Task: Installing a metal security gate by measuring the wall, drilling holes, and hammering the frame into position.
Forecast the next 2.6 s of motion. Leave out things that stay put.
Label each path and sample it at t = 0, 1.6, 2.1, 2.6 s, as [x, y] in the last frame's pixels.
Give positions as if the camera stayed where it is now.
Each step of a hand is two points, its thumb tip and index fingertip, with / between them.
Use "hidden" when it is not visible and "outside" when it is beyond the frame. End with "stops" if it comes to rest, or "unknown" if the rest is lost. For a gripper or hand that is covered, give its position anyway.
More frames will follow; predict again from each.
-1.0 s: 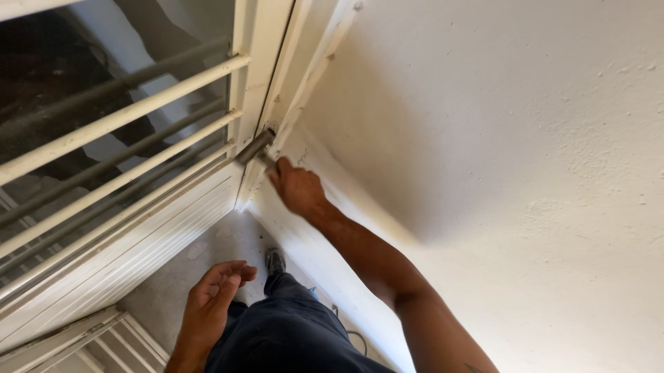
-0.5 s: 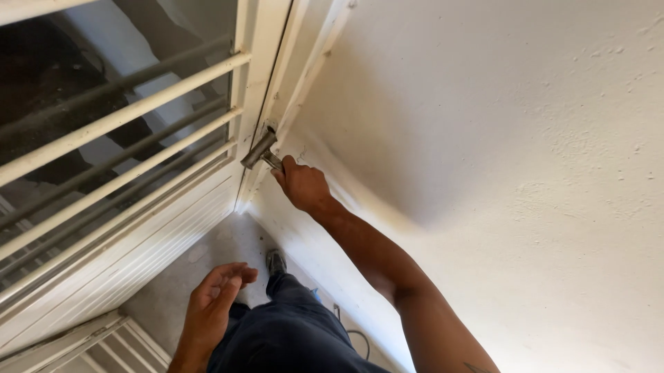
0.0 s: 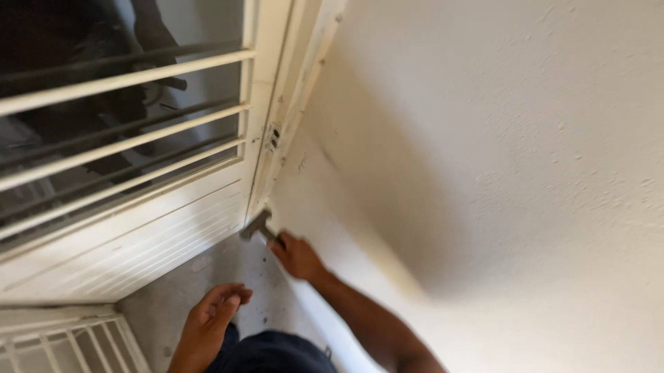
metal hammer: [260, 228] outside hidden hidden
white barred metal security gate: [75, 347] outside outside outside
left hand: [233, 297]/[244, 289] outside unknown
right hand: [268, 244]/[277, 248] outside outside outside

